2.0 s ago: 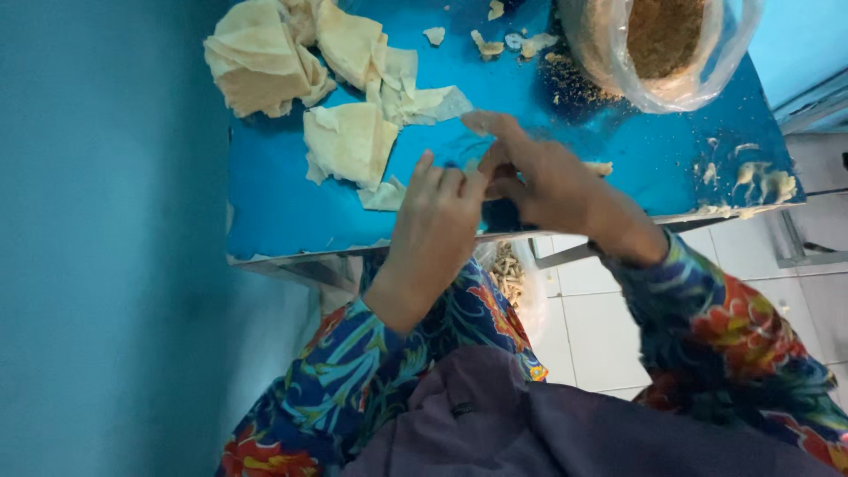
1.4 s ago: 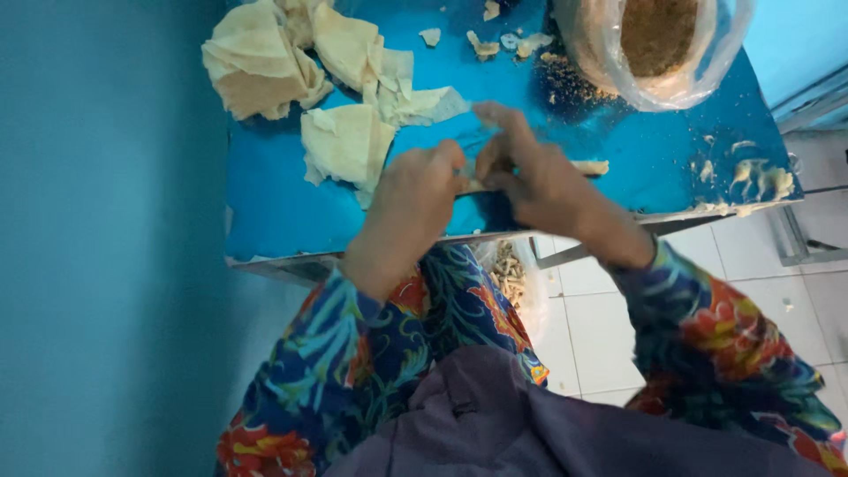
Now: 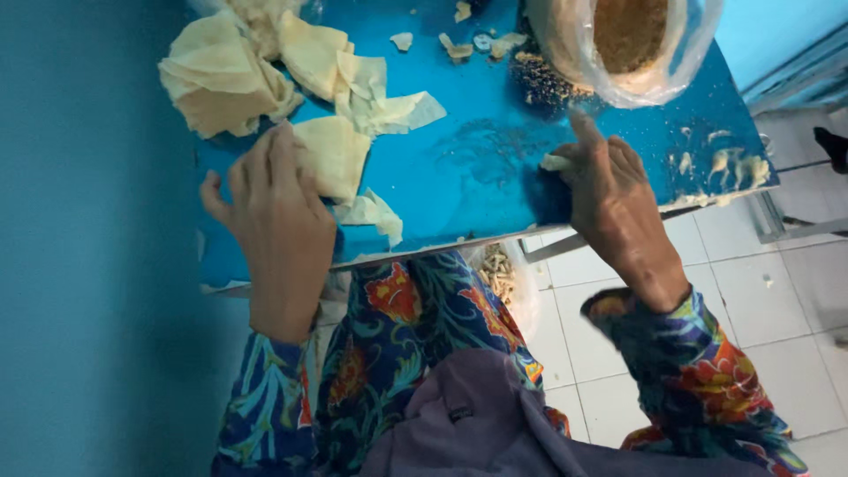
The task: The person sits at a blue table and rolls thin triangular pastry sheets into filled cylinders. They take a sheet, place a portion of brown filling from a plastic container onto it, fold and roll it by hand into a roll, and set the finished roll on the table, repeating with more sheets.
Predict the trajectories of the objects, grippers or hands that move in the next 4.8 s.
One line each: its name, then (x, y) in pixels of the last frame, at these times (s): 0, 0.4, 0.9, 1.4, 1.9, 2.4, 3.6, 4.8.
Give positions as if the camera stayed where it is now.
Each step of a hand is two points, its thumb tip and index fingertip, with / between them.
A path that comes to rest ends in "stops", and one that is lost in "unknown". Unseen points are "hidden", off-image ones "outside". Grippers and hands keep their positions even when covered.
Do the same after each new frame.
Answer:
pastry sheet for a roll: hidden hidden hidden (312, 141) (320, 178) (358, 188) (424, 74) (444, 224)
crumpled pastry sheet: hidden hidden hidden hidden hidden hidden (271, 177) (352, 131)
left hand: (306, 168)/(289, 133) (312, 136)/(292, 106) (299, 127)/(287, 119) (301, 145)/(302, 128) (293, 184)/(292, 171) (328, 183)/(323, 181) (241, 185)/(222, 166) (433, 281)/(434, 256)
right hand: (568, 168)/(576, 113) (537, 285)/(542, 255) (533, 284)/(532, 268) (322, 155)/(330, 62) (345, 165)/(344, 106) (358, 171)/(341, 106) (428, 43)/(452, 11) (503, 201)/(438, 189)

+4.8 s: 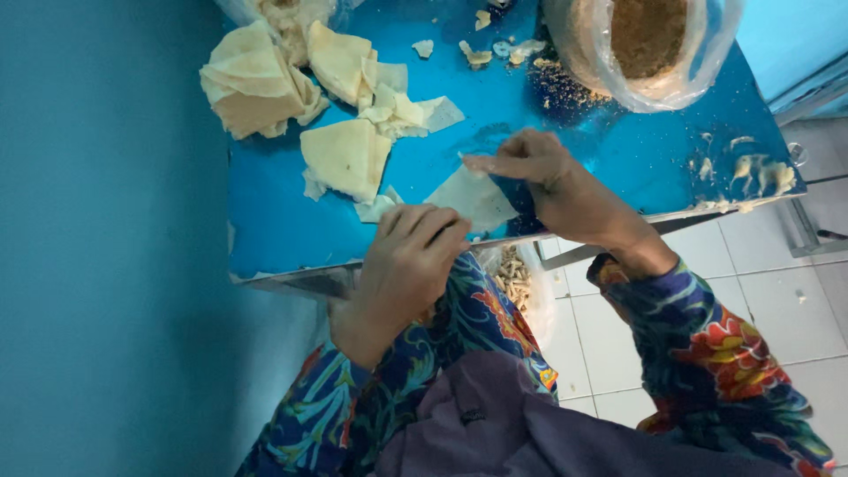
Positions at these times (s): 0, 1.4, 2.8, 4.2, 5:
left hand: (463, 250)/(465, 226) (448, 222)/(443, 197) (430, 220)/(435, 204) (442, 223)/(443, 202) (441, 232)/(452, 224)
right hand: (531, 181)/(471, 164) (541, 167)/(528, 151) (606, 62)/(596, 24) (511, 208)/(504, 152) (504, 208)/(486, 143)

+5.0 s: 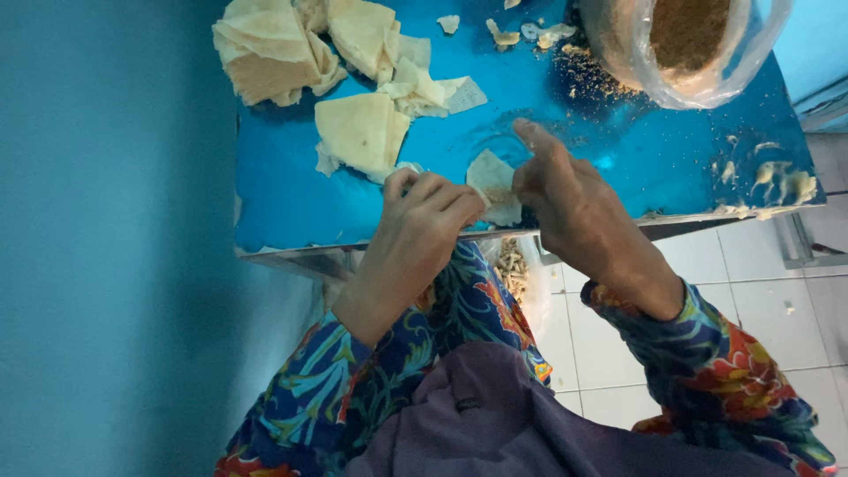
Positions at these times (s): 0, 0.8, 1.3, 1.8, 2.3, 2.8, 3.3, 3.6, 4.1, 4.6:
pastry sheet for a roll: (493, 189) (493, 177) (493, 179) (497, 177) (492, 163) (494, 139) (586, 147) (647, 153) stops
pastry sheet for a roll: hidden hidden hidden hidden hidden hidden hidden (376, 120) (479, 123) (525, 141)
left hand: (465, 217)/(478, 209) (476, 191)/(484, 186) (476, 177)/(474, 178) (470, 184)/(476, 186) (476, 198)/(471, 169) (360, 125)/(359, 91) (348, 117)/(343, 116) (356, 95)/(354, 85) (426, 137)/(398, 90) (491, 141)/(489, 133)
right hand: (531, 197)/(522, 125) (501, 190)/(493, 96) (504, 180)/(490, 90) (515, 181)/(501, 113) (532, 203)/(510, 147) (501, 148)/(510, 74) (585, 153)/(587, 101) (367, 129)/(386, 36) (509, 116)/(503, 65) (556, 134)/(583, 60)

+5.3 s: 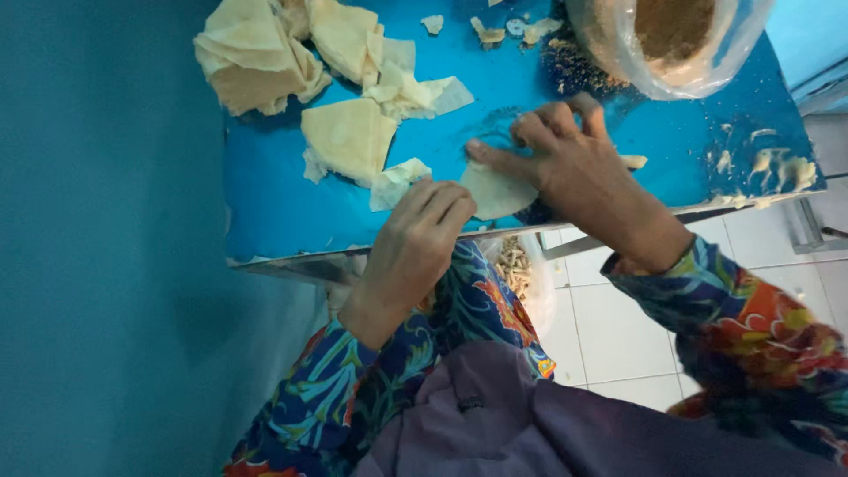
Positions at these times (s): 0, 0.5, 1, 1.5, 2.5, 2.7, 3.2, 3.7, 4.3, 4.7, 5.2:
pastry sheet for a roll: (496, 189) (493, 184) (493, 183) (493, 183) (479, 181) (480, 180) (480, 178) (482, 173) (481, 164) (478, 165) (474, 155)
left hand: (456, 225)/(468, 206) (450, 222)/(466, 203) (452, 218)/(470, 195) (454, 217)/(466, 198) (452, 210)/(457, 197) (446, 205)/(456, 198) (454, 225)/(472, 190) (461, 189)/(467, 180) (458, 180)/(464, 179) (459, 183)/(464, 173) (460, 184)/(460, 148)
right hand: (519, 176)/(471, 150) (528, 153)/(477, 131) (667, 27)/outside (602, 41)/(599, 9) (533, 209)/(531, 152) (533, 191)/(534, 144) (536, 204)/(511, 143) (491, 188)/(488, 103) (495, 173)/(489, 86) (500, 187)/(492, 101) (505, 179)/(492, 116)

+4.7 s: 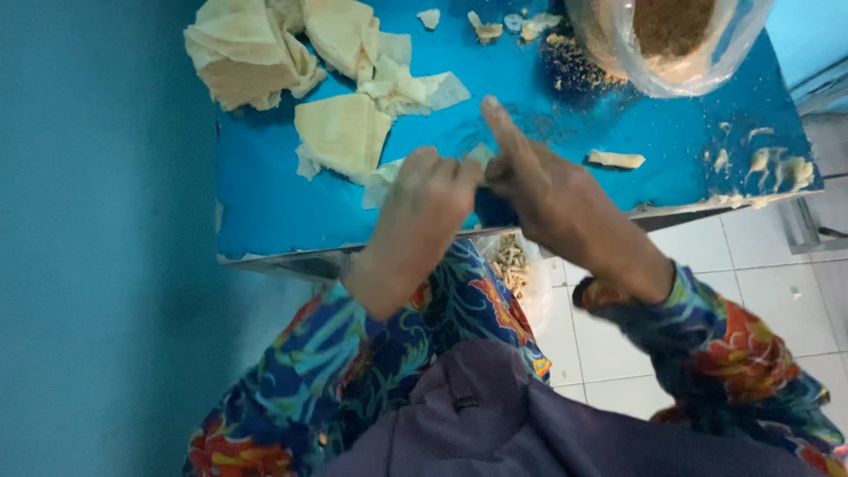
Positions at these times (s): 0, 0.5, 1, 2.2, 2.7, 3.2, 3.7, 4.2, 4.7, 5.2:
pastry sheet for a roll: (480, 170) (476, 160) (479, 133) (589, 148) (604, 157) stops
pastry sheet for a roll: hidden hidden hidden hidden (334, 89) (519, 66) (478, 168) (474, 173) (479, 182) (471, 179)
left hand: (461, 188)/(466, 177) (462, 188)/(462, 152) (453, 146)/(454, 123) (322, 133)/(308, 100) (334, 111)/(317, 90) (329, 110)/(325, 88) (462, 204)/(468, 182) (470, 224)/(478, 187) (464, 226)/(473, 192) (443, 193)/(427, 179)
right hand: (502, 192)/(495, 105) (507, 183)/(494, 120) (512, 141)/(501, 62) (604, 150)/(626, 89) (343, 143)/(358, 33) (520, 78)/outside (541, 165)/(495, 113) (498, 160)/(462, 119) (513, 162)/(455, 148) (685, 52)/(644, 25)

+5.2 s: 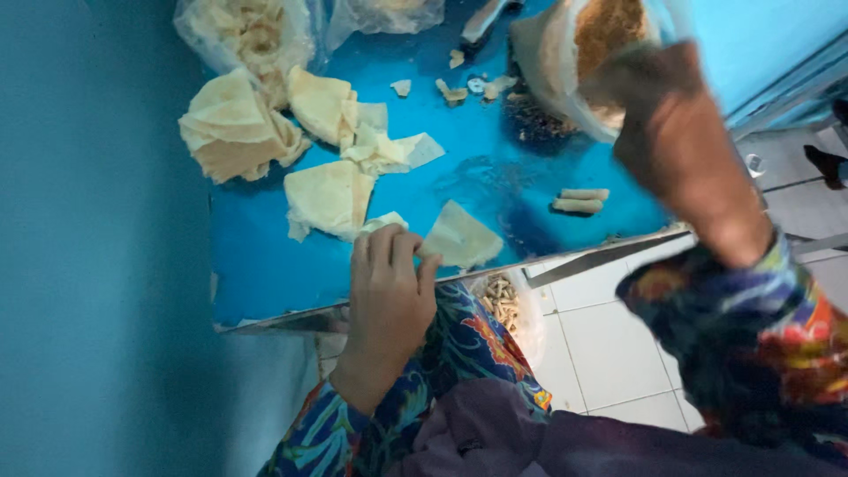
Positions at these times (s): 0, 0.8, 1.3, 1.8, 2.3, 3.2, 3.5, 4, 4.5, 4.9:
pastry sheet for a roll: (461, 237) (461, 237) (461, 237) (453, 240) (461, 239) (453, 230) (449, 223) (453, 227) (453, 220) (449, 213)
left hand: (435, 255)/(419, 244) (424, 261)/(423, 254) (425, 266)/(423, 258) (423, 264)/(421, 259) (437, 277)/(437, 251) (441, 248)/(444, 224) (442, 259)/(443, 245) (434, 235)/(436, 229) (438, 242)/(443, 213) (451, 246)/(432, 204)
right hand: (635, 117)/(596, 98) (579, 97)/(591, 46) (550, 181)/(523, 102) (510, 252)/(476, 208) (505, 248)/(483, 203) (466, 239)/(433, 168) (477, 242)/(450, 196) (482, 243)/(450, 183) (476, 233)/(455, 172) (487, 244)/(455, 195)

